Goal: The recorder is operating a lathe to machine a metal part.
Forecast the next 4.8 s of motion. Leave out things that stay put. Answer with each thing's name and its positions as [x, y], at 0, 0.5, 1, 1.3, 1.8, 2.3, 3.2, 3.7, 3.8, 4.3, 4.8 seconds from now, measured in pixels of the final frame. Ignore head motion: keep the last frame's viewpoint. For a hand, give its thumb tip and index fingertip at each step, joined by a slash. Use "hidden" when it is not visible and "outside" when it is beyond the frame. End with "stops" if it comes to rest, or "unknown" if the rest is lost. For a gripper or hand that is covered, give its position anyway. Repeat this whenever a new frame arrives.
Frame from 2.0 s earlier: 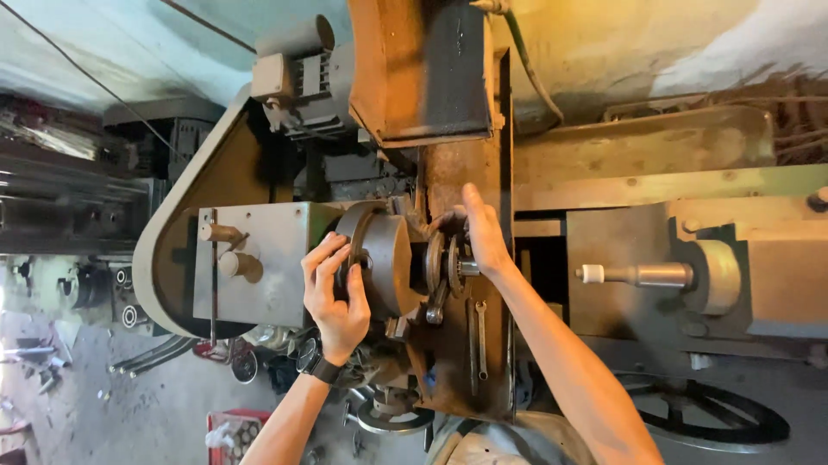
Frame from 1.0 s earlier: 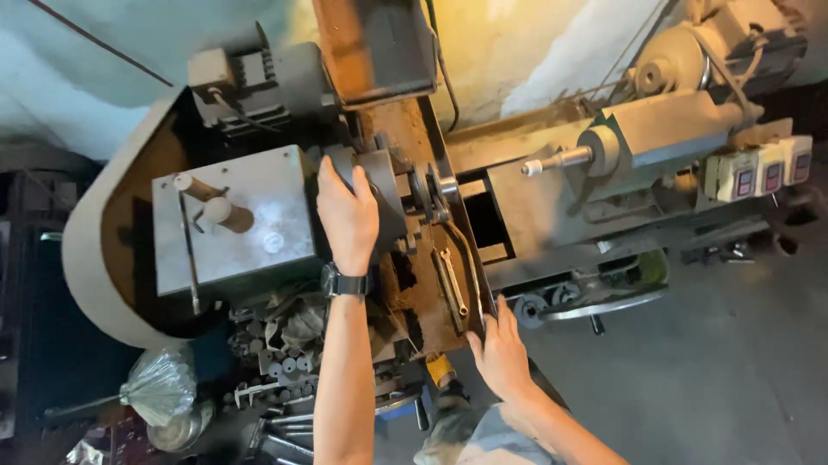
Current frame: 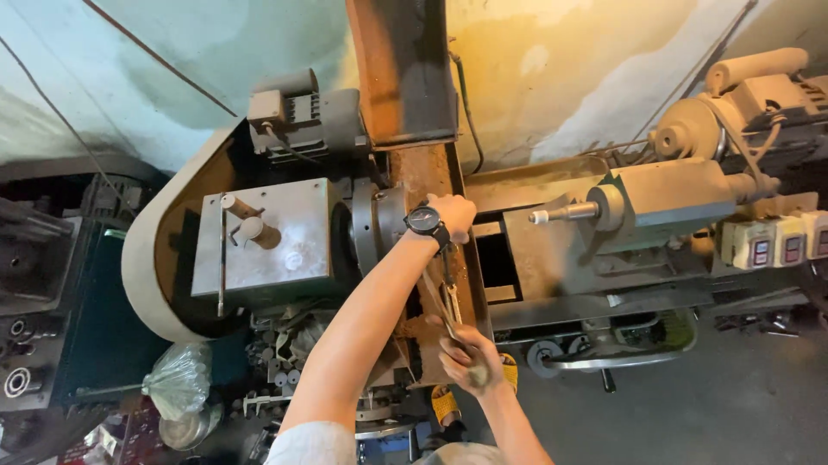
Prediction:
green and grey curved chuck guard: [404, 67] [404, 67] [404, 67] [404, 67] [404, 67] [390, 49] [398, 152] [403, 218] [415, 218] [414, 193] [414, 193]
bent steel bar: [444, 316] [433, 299] [447, 356] [477, 300] stops
large handwheel with crank handle: [611, 355] [611, 355] [611, 355] [611, 355] hidden hidden [572, 365] [574, 367] [575, 368] [577, 370] [578, 378]
grinding spindle carriage with motor and switches: [670, 200] [670, 200] [670, 200] [670, 200] [670, 200] [670, 200] [670, 200] [617, 204] [608, 204] [575, 207] [519, 228]
left hand: [459, 237]/[460, 222] [459, 228]/[456, 221] [491, 223]/[481, 213] [412, 235]/[400, 212] [303, 258]/[264, 245] outside unknown
right hand: [464, 329]/[434, 318] [440, 317]/[424, 308] [490, 395]/[478, 409] [491, 353]/[489, 335] [510, 353]/[508, 324] [515, 385]/[506, 363] [592, 382]/[604, 372] unknown

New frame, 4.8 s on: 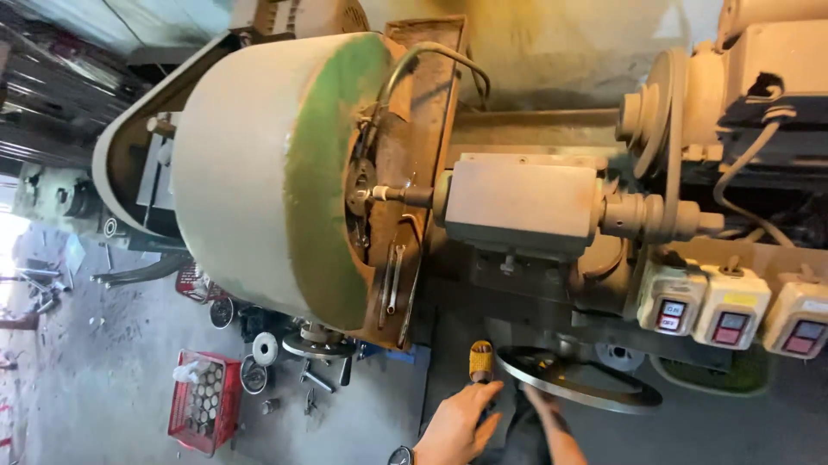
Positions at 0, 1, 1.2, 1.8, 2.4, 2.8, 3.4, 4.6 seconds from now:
large handwheel with crank handle: [578, 378] [562, 381] [562, 381] [562, 381] [562, 381] [579, 392] [543, 381] [548, 368]
grinding spindle carriage with motor and switches: [521, 200] [459, 188] [459, 188] [459, 188] [459, 188] [459, 188] [447, 190] [448, 186]
left hand: [497, 419]/[498, 384] [607, 267]/[600, 224] [606, 261]/[602, 224] [593, 255]/[589, 215] [562, 338]/[555, 303] [538, 383]/[537, 357] [479, 380]/[476, 356] [486, 374]/[488, 360]
right hand: [525, 372]/[528, 366] [664, 275]/[759, 251] [656, 271]/[752, 249] [707, 264]/[737, 244] [657, 365]/[656, 365] [644, 389]/[621, 403] [491, 364]/[490, 365] [492, 366]/[493, 372]

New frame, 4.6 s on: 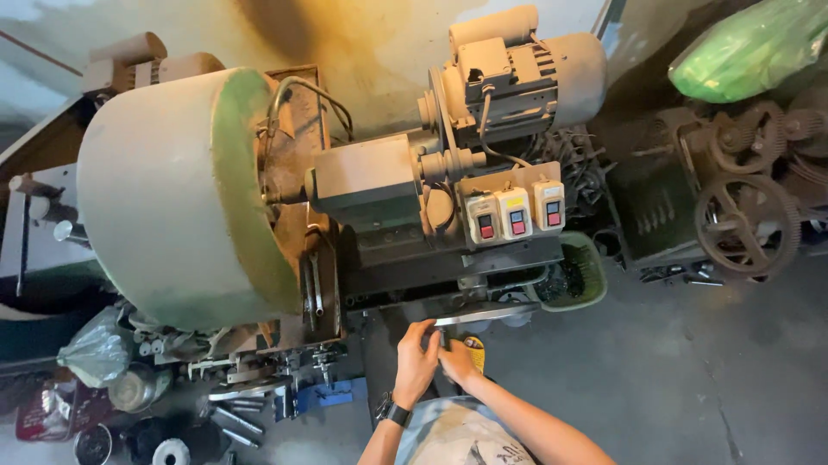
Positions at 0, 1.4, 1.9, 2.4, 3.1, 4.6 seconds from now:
grinding spindle carriage with motor and switches: [365, 176] [369, 168] [390, 158] [390, 158] [390, 158] [369, 158]
small chrome handwheel: [246, 391] [246, 391] [246, 391] [240, 370] [240, 365] [242, 374]
left hand: [438, 333]/[435, 322] [446, 345]/[443, 331] [363, 372]/[361, 362] [218, 367]/[213, 381] [236, 363]/[214, 375] [416, 214]/[401, 166]
right hand: [435, 346]/[437, 352] [426, 347]/[426, 344] [526, 342]/[538, 330] [313, 385]/[301, 365] [283, 398]/[272, 380] [436, 333]/[438, 341]

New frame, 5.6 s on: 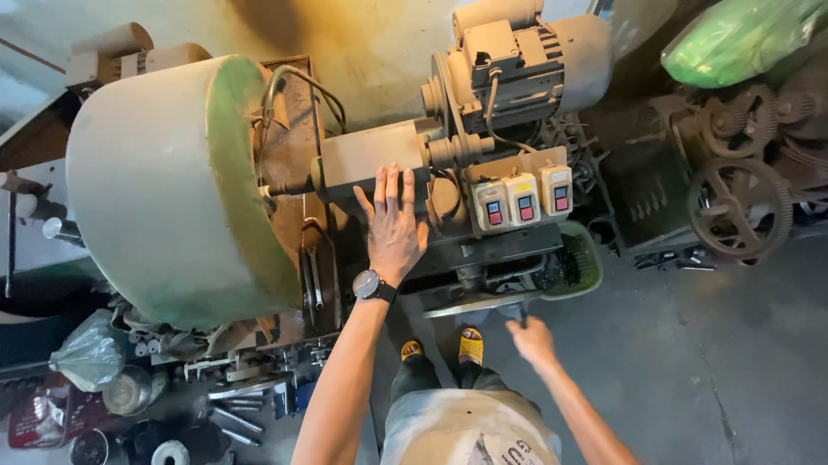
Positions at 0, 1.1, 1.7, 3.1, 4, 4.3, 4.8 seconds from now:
large handwheel with crank handle: [481, 304] [483, 303] [477, 310] [486, 298] [505, 298] stops
grinding spindle carriage with motor and switches: [373, 159] [381, 157] [356, 169] [364, 157] [397, 156] stops
left hand: [423, 226]/[406, 170] [432, 223]/[413, 169] [411, 232]/[390, 183] [420, 220]/[399, 169] [492, 287]/[493, 254] [509, 274]/[514, 238] [510, 252]/[512, 210]
right hand: [507, 323]/[513, 331] [527, 317]/[533, 328] [417, 343]/[420, 354] [429, 336]/[432, 345] [545, 311]/[550, 306] [568, 260]/[572, 245] [545, 251]/[547, 208]

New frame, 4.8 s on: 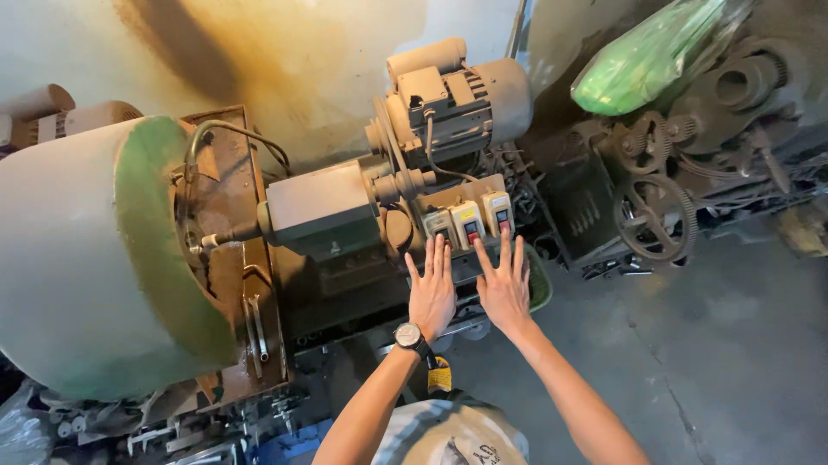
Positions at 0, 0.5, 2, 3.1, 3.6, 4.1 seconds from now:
green and grey curved chuck guard: [103, 258] [103, 258] [103, 258] [71, 242] [93, 177] [112, 119]
large handwheel with crank handle: [455, 328] [455, 328] [433, 334] [442, 351] stops
grinding spindle carriage with motor and switches: [320, 203] [320, 203] [369, 192] [387, 202] stops
left hand: [449, 284]/[444, 244] [416, 321]/[405, 293] [403, 355]/[396, 331] outside unknown
right hand: [481, 279]/[476, 239] [501, 329]/[504, 322] [402, 382]/[399, 380] [266, 442]/[267, 428] [258, 371]/[260, 360] [274, 364]/[274, 358]

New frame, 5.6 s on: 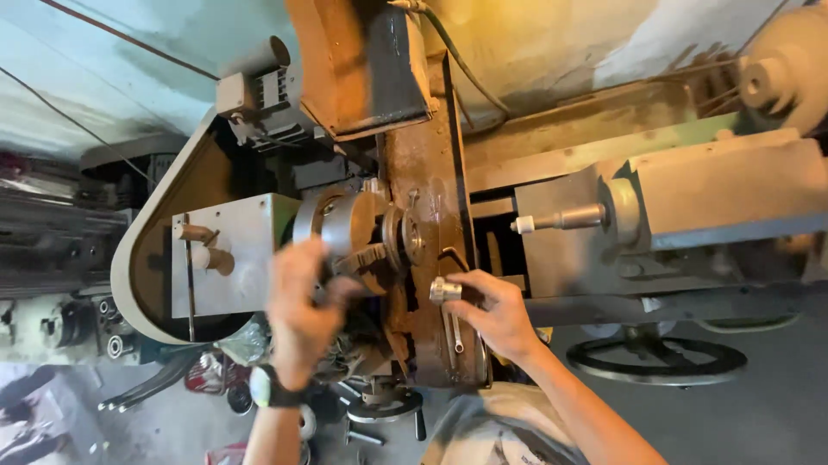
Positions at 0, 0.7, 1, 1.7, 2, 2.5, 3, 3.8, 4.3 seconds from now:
crankshaft workpiece with connecting rod: [402, 238] [402, 238] [402, 238] [402, 238] [397, 237] [399, 239] [396, 240] [382, 241] [382, 241]
short steel pin with roller bearing: [445, 291] [427, 237] [425, 237] [423, 240] [415, 239] stops
left hand: [357, 285]/[331, 246] [320, 247]/[309, 223] [320, 249]/[309, 224] [317, 247]/[306, 224] [317, 247]/[305, 226] [316, 245]/[305, 223] [313, 247]/[300, 224] [318, 210]/[299, 195] [312, 206]/[294, 188]
right hand: [448, 307]/[445, 280] [429, 252]/[431, 230] [429, 252]/[429, 231] [425, 251]/[425, 230] [412, 193]/[393, 203] [400, 188]/[394, 205] [408, 184]/[394, 212] [470, 363]/[482, 335] [464, 351]/[476, 344]

